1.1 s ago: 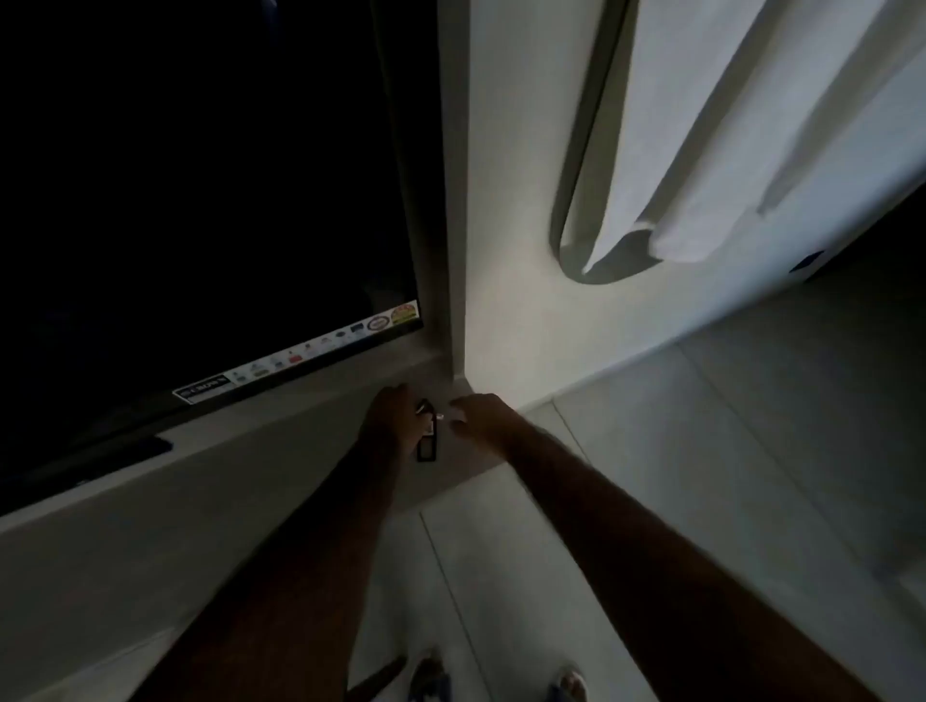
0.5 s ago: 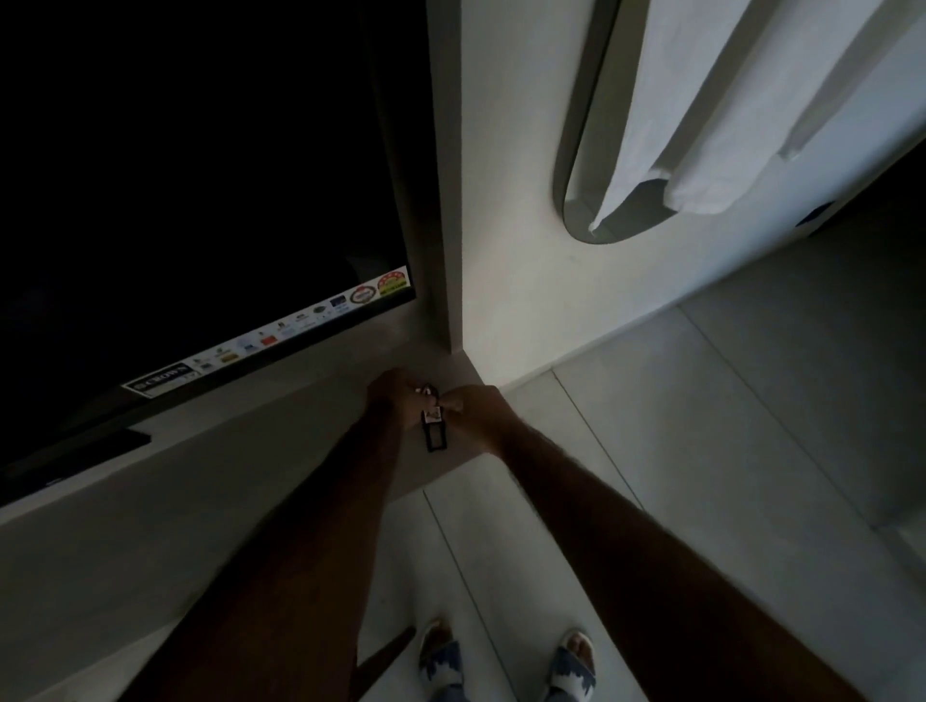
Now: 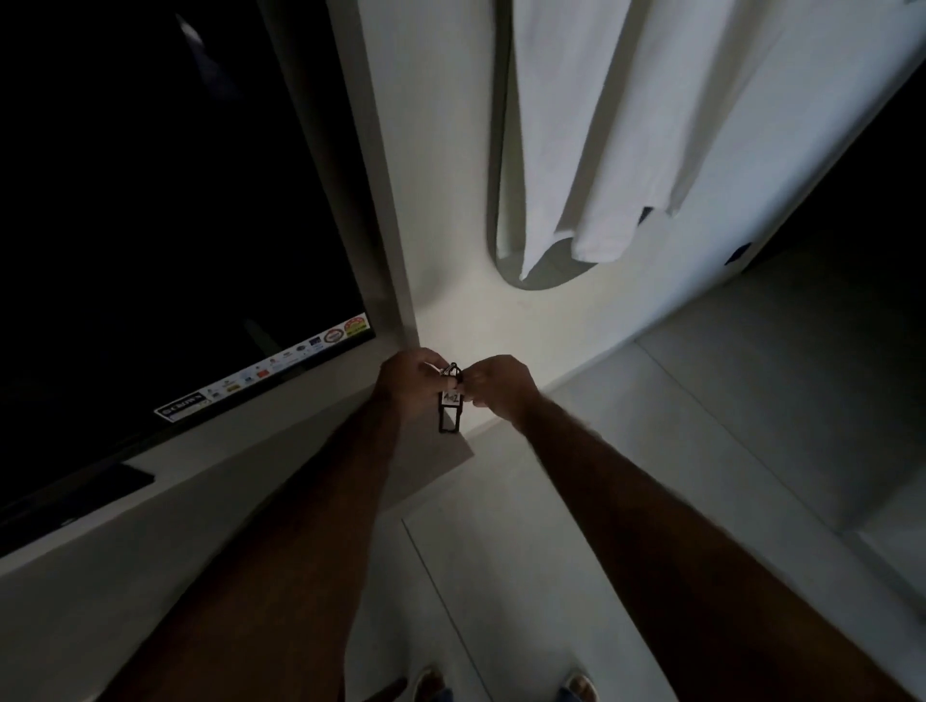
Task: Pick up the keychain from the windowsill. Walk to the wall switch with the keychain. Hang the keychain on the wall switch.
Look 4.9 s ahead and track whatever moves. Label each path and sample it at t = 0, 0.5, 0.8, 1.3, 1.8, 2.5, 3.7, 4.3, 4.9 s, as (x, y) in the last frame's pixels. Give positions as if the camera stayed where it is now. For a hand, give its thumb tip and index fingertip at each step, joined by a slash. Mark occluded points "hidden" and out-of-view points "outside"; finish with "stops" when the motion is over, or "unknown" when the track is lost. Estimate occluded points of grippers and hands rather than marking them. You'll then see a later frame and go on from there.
black keychain with keys: (451, 398) (597, 313) (770, 232) outside outside outside outside outside outside
left hand: (452, 390)/(446, 376) (590, 301)/(586, 280) (764, 222)/(758, 194) outside outside outside outside outside outside
right hand: (465, 396)/(465, 393) (617, 310)/(607, 301) (804, 228)/(784, 218) outside outside outside outside outside outside

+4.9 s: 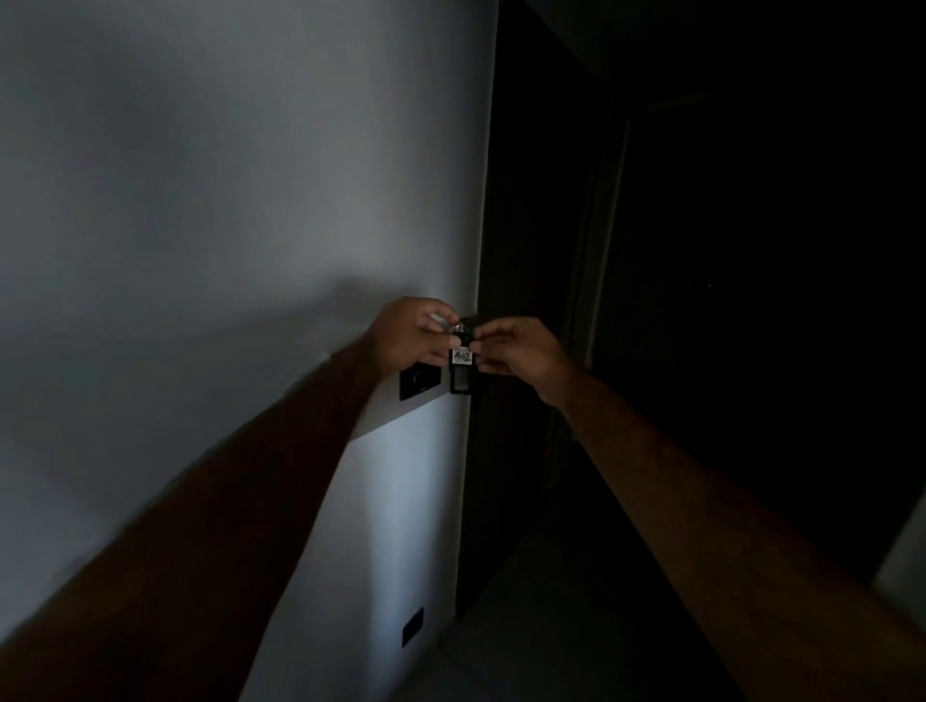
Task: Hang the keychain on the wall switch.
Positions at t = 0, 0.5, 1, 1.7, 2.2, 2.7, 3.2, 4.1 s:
black keychain with keys: (462, 356) (456, 315) (448, 310) (449, 300) (440, 305) (441, 305) (442, 326) (434, 354)
left hand: (452, 347)/(455, 328) (448, 307)/(452, 290) (441, 303)/(441, 291) (434, 299)/(443, 286) (428, 303)/(436, 291) (436, 295)/(429, 290) (407, 275)/(393, 238) (407, 274)/(390, 238)
right hand: (475, 348)/(473, 342) (465, 308)/(463, 300) (456, 305)/(453, 296) (455, 292)/(449, 280) (445, 300)/(435, 288) (443, 301)/(433, 286) (441, 324)/(438, 309) (437, 351)/(430, 339)

